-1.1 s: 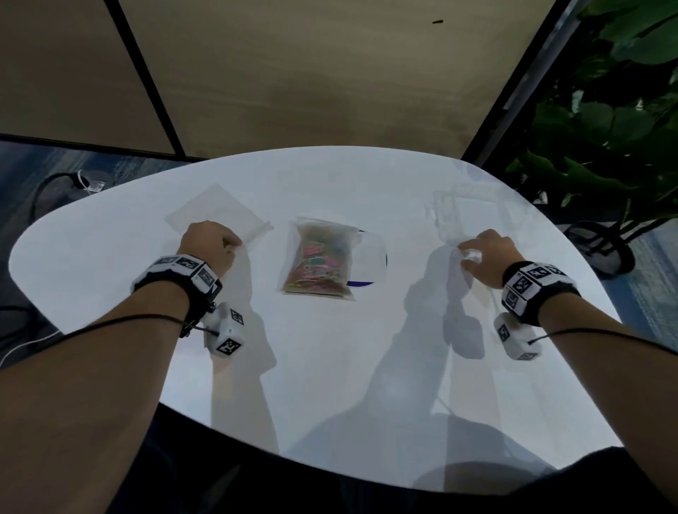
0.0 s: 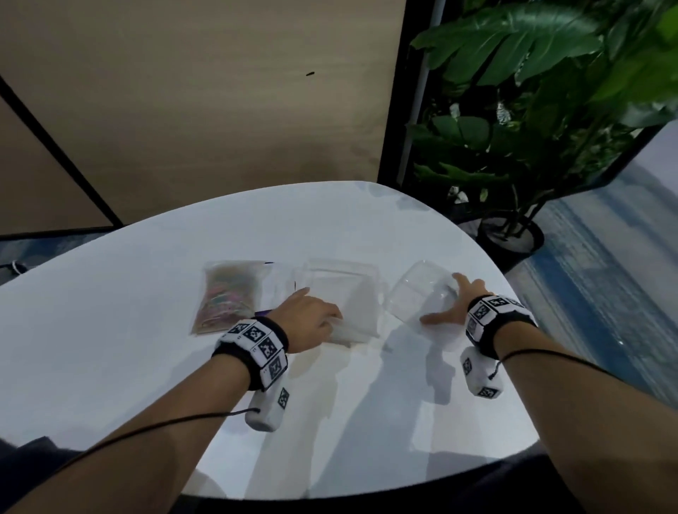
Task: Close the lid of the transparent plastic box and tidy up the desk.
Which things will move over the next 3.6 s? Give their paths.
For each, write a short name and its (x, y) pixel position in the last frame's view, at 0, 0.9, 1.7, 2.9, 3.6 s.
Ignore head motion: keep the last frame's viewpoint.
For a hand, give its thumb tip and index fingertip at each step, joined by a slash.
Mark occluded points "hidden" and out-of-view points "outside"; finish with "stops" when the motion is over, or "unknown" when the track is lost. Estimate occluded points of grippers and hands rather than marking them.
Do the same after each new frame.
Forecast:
transparent plastic box lid: (422, 294) (430, 293) (336, 292) (335, 305) (335, 305)
empty translucent plastic bag: (347, 331) (357, 297) hidden hidden hidden
left hand: (327, 322)/(339, 321) (343, 295)/(350, 302) (276, 282)/(282, 278) (302, 329)/(283, 303) (287, 313)/(283, 302)
right hand: (420, 323)/(456, 276) (439, 298)/(472, 294) (372, 295)/(366, 297) (398, 318)/(397, 300) (378, 295)/(378, 292)

